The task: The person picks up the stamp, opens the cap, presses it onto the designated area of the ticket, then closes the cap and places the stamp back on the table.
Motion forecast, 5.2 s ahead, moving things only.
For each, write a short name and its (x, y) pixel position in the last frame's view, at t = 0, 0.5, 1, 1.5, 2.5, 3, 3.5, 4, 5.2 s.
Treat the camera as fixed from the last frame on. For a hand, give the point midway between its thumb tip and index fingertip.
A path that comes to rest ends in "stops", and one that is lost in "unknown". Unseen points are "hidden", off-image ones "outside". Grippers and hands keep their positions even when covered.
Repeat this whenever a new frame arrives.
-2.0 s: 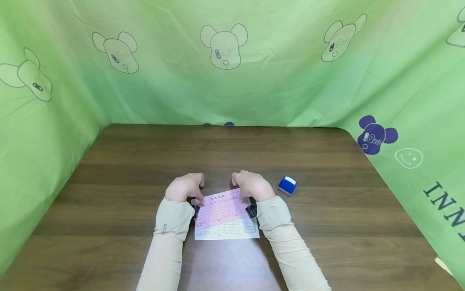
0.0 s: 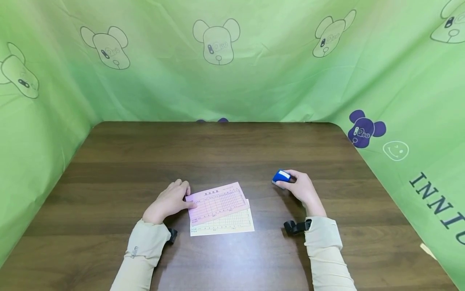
blue stamp: (282, 177) (280, 175) (259, 174) (240, 179) (226, 186) stops
clear gray stamp cap: (278, 184) (276, 183) (254, 182) (234, 187) (215, 189) stops
left hand: (204, 202) (203, 203) (202, 200) (210, 195) (233, 190) stops
right hand: (292, 178) (292, 175) (271, 174) (251, 181) (236, 188) (236, 187) stops

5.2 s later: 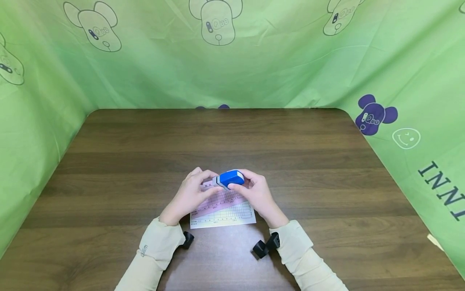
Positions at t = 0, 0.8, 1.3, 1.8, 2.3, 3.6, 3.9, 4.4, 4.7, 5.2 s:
blue stamp: (231, 178) (233, 177) (233, 177) (233, 177) (232, 177) (243, 172) (245, 173) (247, 176) (250, 178) (249, 179)
clear gray stamp cap: (215, 181) (206, 176) (190, 172) (183, 174) (180, 175) stops
left hand: (233, 185) (220, 177) (203, 173) (195, 174) (191, 176) (203, 174) (208, 182) (212, 189) (214, 192) (215, 197)
right hand: (242, 179) (244, 178) (244, 178) (244, 178) (243, 178) (255, 172) (256, 174) (258, 176) (261, 178) (259, 180)

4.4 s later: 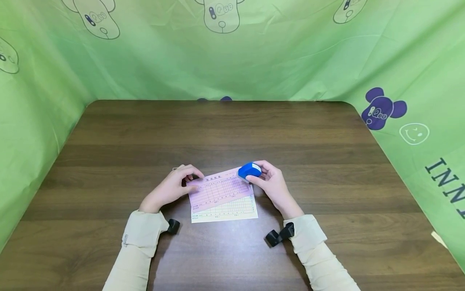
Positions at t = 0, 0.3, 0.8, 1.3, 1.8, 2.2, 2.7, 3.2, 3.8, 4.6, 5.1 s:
blue stamp: (249, 171) (252, 173) (251, 174) (250, 179) (249, 181) (249, 185) (247, 188) (246, 191) stops
left hand: (214, 184) (216, 187) (217, 192) (220, 195) stops
right hand: (261, 171) (263, 173) (262, 175) (261, 179) (260, 182) (258, 185) (256, 189) (255, 192) stops

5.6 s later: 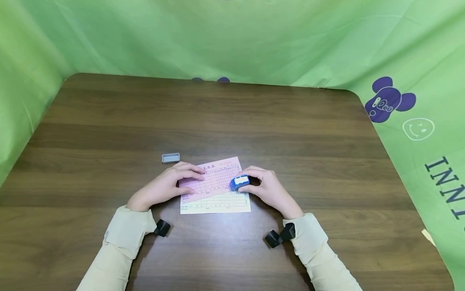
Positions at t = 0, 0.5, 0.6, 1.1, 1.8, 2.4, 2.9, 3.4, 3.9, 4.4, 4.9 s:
blue stamp: (240, 183) (239, 182) (239, 182) (239, 182) (246, 173) (253, 165) stops
right hand: (249, 184) (249, 183) (249, 183) (248, 183) (257, 173) (265, 165) stops

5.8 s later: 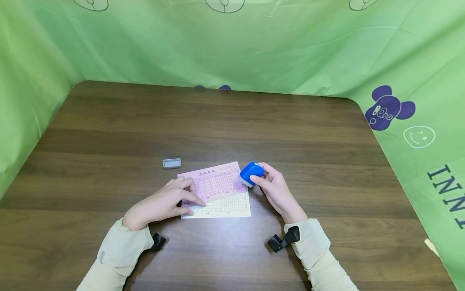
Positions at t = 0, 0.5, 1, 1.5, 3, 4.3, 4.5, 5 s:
blue stamp: (251, 173) (251, 174) (251, 175) (251, 175) (253, 179) (246, 211) stops
pink paper ticket: (211, 184) (209, 180) (209, 180) (209, 176) (212, 174) stops
right hand: (262, 173) (262, 173) (261, 174) (261, 175) (264, 179) (255, 213) stops

